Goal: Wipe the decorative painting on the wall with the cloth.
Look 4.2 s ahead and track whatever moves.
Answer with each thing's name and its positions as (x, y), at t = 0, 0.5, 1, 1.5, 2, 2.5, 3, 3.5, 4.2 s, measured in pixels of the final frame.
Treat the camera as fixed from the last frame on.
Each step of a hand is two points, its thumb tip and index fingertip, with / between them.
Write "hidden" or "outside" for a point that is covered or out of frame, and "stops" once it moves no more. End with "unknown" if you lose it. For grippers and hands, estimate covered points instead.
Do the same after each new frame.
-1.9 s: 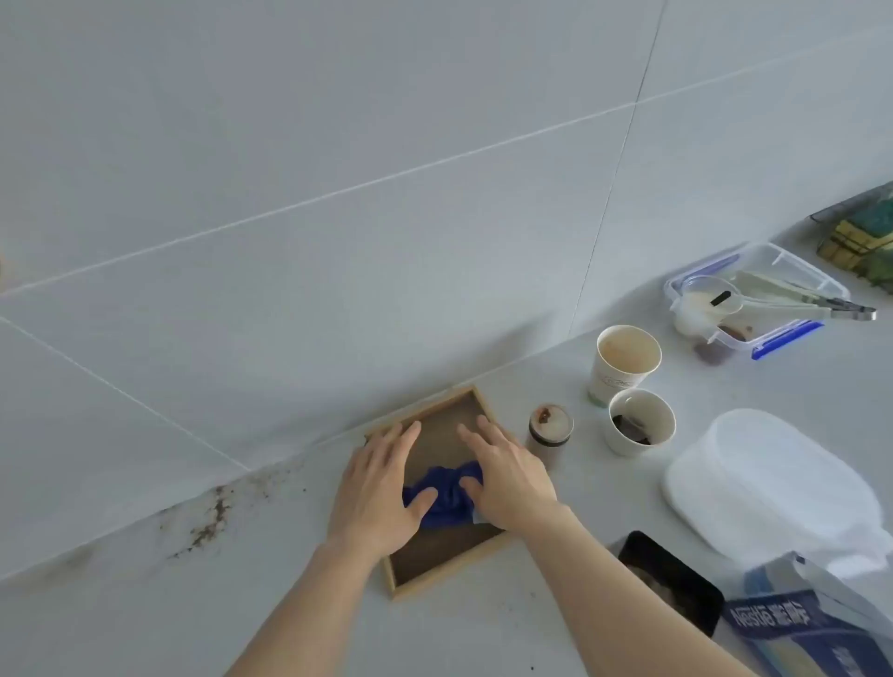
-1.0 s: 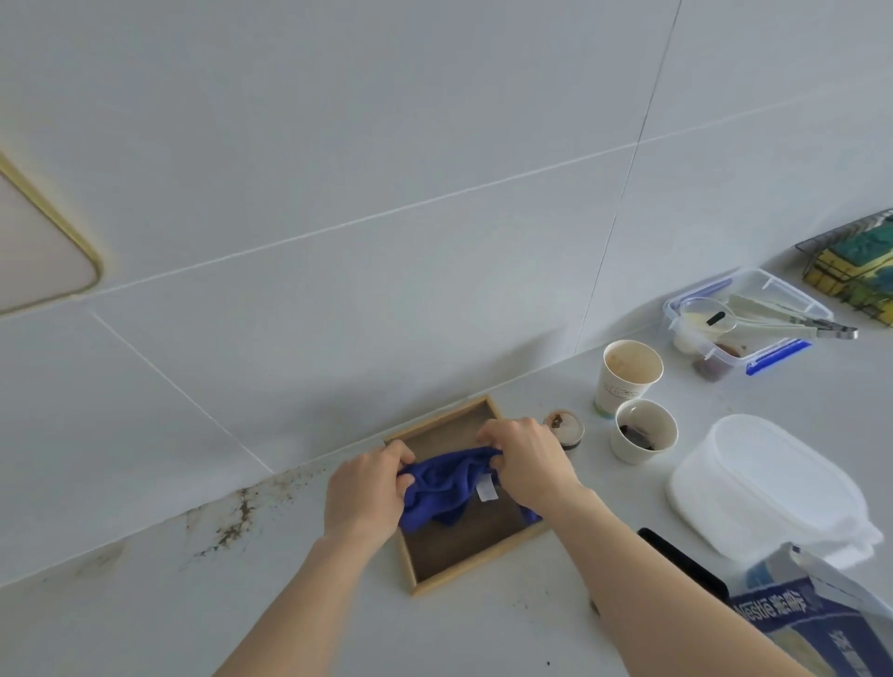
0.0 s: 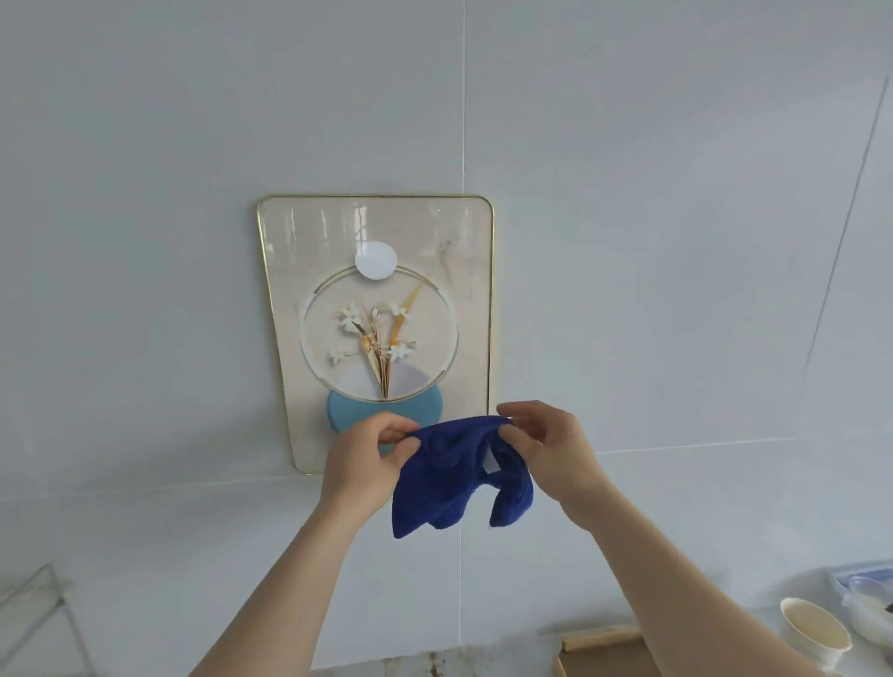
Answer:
blue cloth: (456, 468) (451, 404) (486, 284) (464, 301) (477, 330) (481, 298) (490, 397) (492, 329) (445, 234)
left hand: (411, 440)/(417, 432) (437, 369)/(443, 367) (431, 325)/(407, 276) (420, 309)/(398, 263) stops
right hand: (512, 434)/(498, 418) (478, 345)/(437, 393) (486, 289)/(502, 257) (441, 316)/(444, 290) (487, 346)/(467, 332) (481, 311)/(472, 291) (498, 407)/(470, 403) (506, 307)/(503, 283) (440, 239)/(435, 214)

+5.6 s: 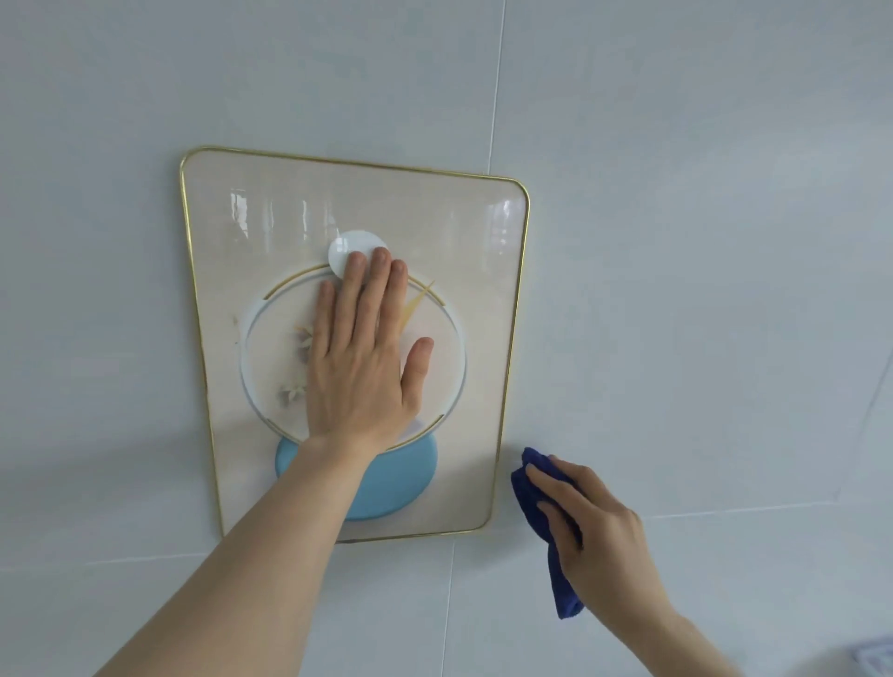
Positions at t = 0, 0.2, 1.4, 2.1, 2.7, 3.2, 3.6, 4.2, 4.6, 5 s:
blue cloth: (550, 523) (532, 484) (281, 244) (292, 294) (318, 314) (292, 315) (330, 309) (427, 325) (438, 378) (517, 594)
left hand: (419, 332)/(388, 264) (403, 329)/(381, 256) (278, 370)/(187, 262) (281, 374)/(183, 261) (282, 374)/(202, 265) (281, 372)/(200, 265) (281, 367)/(201, 266) (281, 370)/(197, 264) (273, 371)/(203, 267) (231, 398)/(196, 311)
right hand: (557, 510)/(527, 472) (534, 416)/(525, 391) (252, 255)/(222, 225) (256, 316)/(226, 299) (292, 341)/(252, 346) (270, 326)/(230, 307) (316, 318)/(275, 295) (432, 321)/(406, 291) (447, 364)/(429, 334) (501, 543)/(492, 508)

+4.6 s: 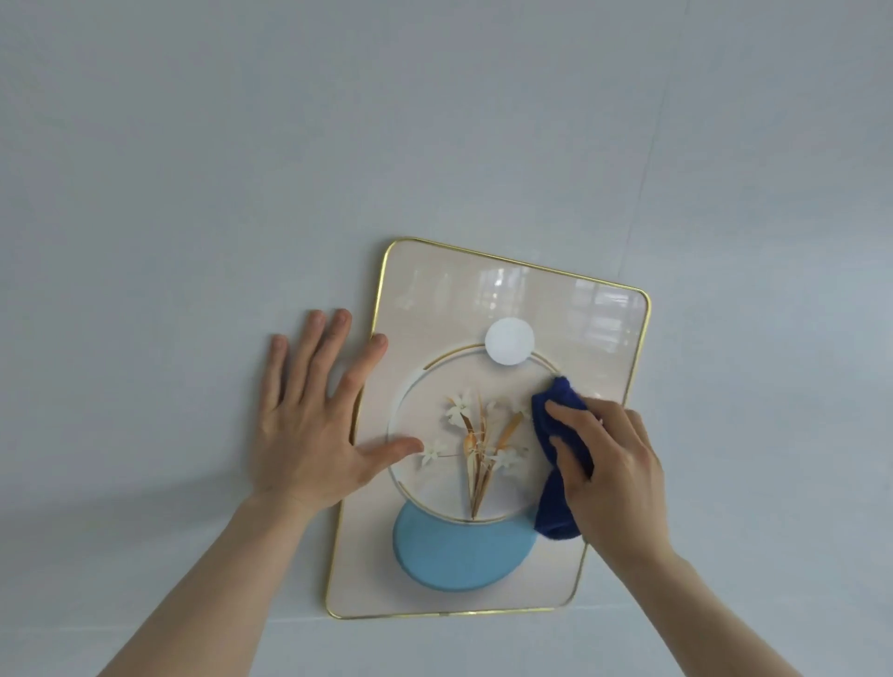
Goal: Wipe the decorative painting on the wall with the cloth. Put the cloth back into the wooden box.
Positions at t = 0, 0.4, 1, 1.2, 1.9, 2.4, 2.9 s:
blue cloth: (561, 454) (645, 676) outside outside outside outside outside
left hand: (419, 434)/(370, 331) (432, 464)/(386, 376) (561, 673)/(575, 664) (592, 643)/(604, 628) outside outside outside
right hand: (568, 441)/(558, 413) (619, 622)/(615, 586) outside outside outside outside outside

